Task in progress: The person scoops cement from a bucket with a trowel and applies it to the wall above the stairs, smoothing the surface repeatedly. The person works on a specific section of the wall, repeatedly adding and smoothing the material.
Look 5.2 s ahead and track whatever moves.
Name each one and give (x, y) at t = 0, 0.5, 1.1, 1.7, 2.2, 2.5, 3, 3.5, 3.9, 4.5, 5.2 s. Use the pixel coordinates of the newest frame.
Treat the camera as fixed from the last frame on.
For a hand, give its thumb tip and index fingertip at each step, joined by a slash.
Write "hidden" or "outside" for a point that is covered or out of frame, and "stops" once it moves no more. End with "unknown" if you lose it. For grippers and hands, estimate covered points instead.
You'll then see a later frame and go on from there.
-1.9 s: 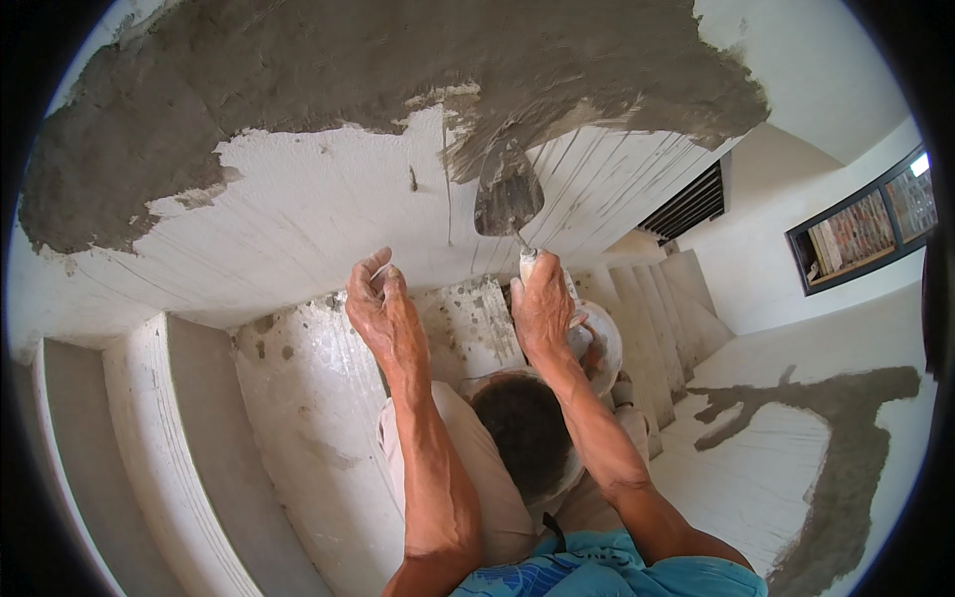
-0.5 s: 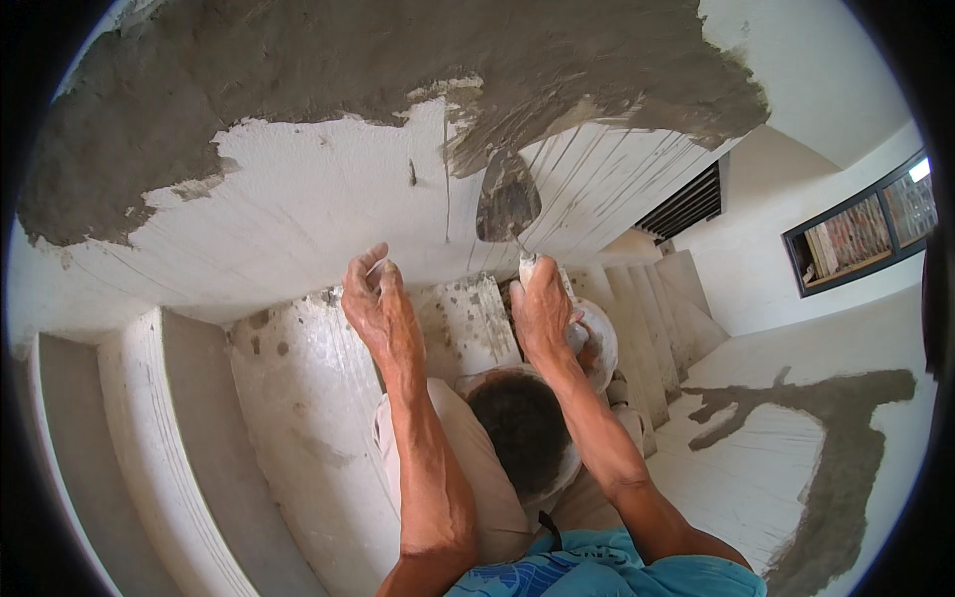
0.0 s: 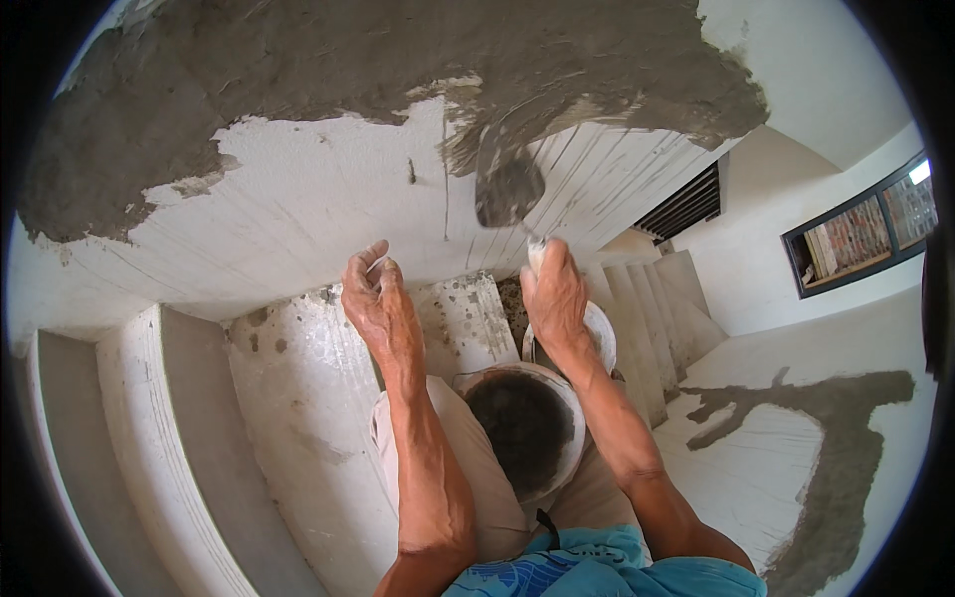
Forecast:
metal trowel with pale handle: (512, 199) (504, 195) (563, 145) (549, 135) (533, 194) (541, 148) (563, 147) (557, 150) (524, 180) (512, 196) (518, 174)
right hand: (529, 269)/(547, 249) (522, 267)/(538, 245) (553, 231)/(573, 216) (539, 218)/(563, 197) (537, 265)/(556, 246) (534, 235)/(557, 214) (542, 232)/(564, 213) (543, 234)/(564, 213) (528, 252)/(546, 231) (522, 266)/(537, 243) (517, 250)/(536, 229)

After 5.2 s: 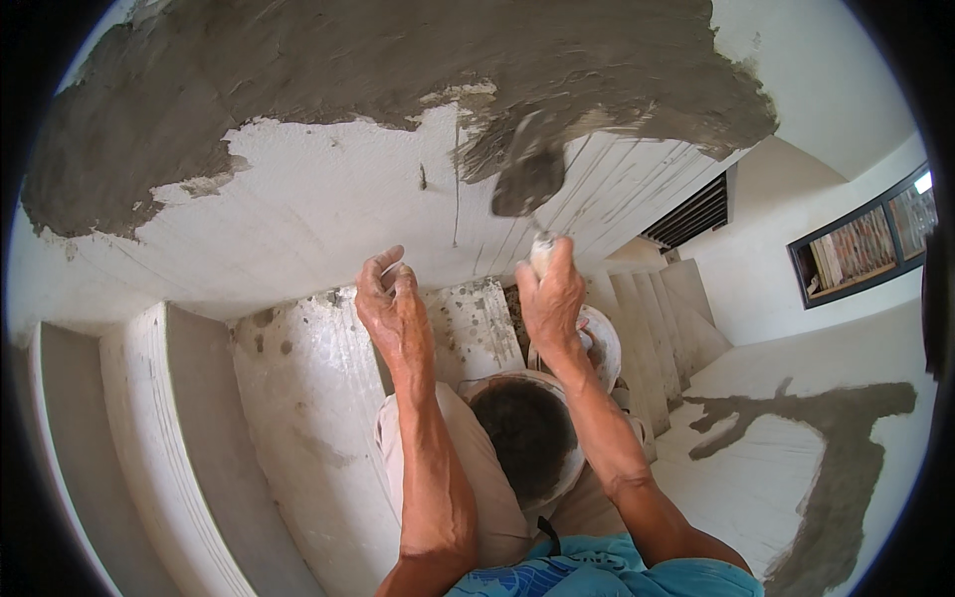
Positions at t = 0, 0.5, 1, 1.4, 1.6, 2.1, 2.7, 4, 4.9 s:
metal trowel with pale handle: (530, 187) (515, 192) (512, 188) (536, 162) (534, 176) (527, 187) (557, 169) (511, 177) (551, 173)
right hand: (527, 263)/(546, 242) (522, 267)/(541, 245) (529, 262)/(547, 240) (541, 245)/(561, 224) (546, 254)/(563, 232) (540, 262)/(556, 239) (563, 250)/(580, 228) (554, 254)/(564, 235) (555, 251)/(570, 234)

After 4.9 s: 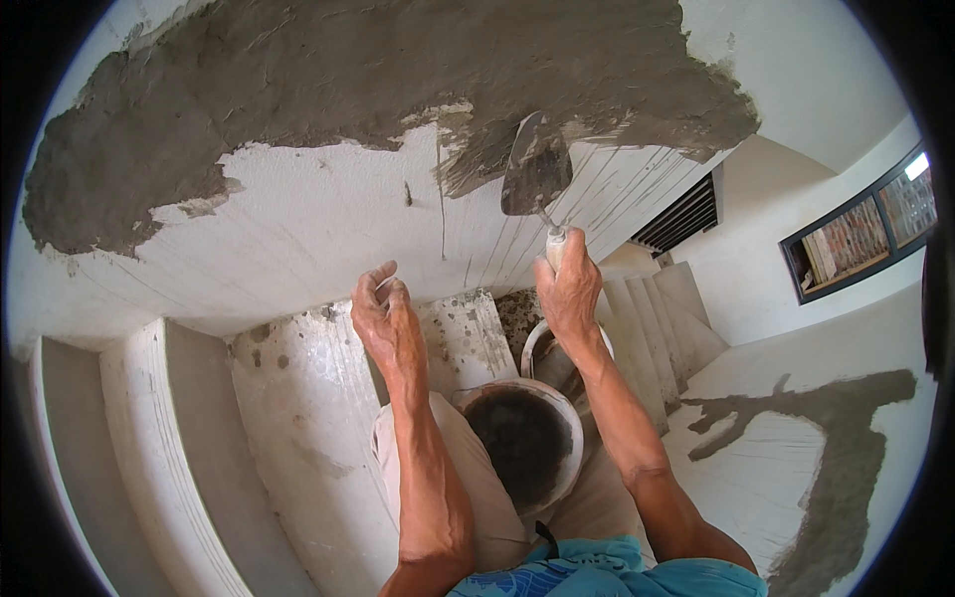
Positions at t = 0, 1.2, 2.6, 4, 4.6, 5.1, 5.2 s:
metal trowel with pale handle: (537, 184) (513, 186) (506, 199) (438, 224) (468, 245) (536, 168) (528, 167)
left hand: (399, 280)/(391, 267) (396, 282)/(394, 267) (389, 283)/(385, 265) (345, 301)/(328, 275) (335, 307)/(314, 280) (340, 306)/(320, 279) (340, 306)/(322, 278)
right hand: (543, 260)/(557, 243) (525, 260)/(540, 245) (522, 272)/(533, 252) (494, 284)/(499, 264) (503, 308)/(509, 284) (536, 253)/(550, 230) (530, 252)/(543, 232)

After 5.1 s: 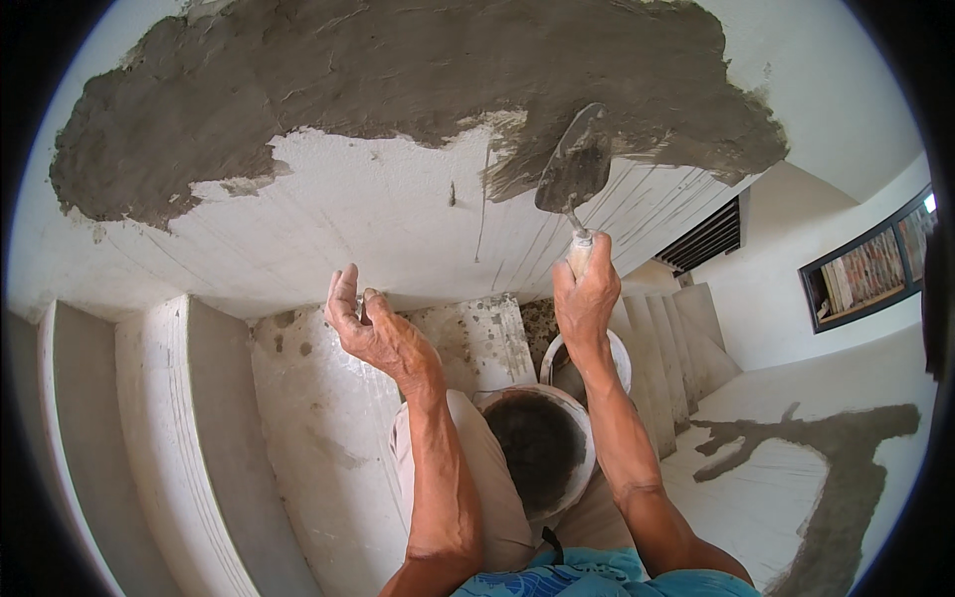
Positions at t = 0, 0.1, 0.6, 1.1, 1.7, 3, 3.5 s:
metal trowel with pale handle: (573, 179) (565, 178) (581, 174) (580, 177) (586, 169) (564, 185) (627, 158)
right hand: (567, 263)/(583, 241) (561, 261)/(576, 242) (575, 257)/(591, 240) (579, 259)/(594, 245) (586, 260)/(600, 241) (592, 262)/(602, 247) (624, 248)/(637, 231)

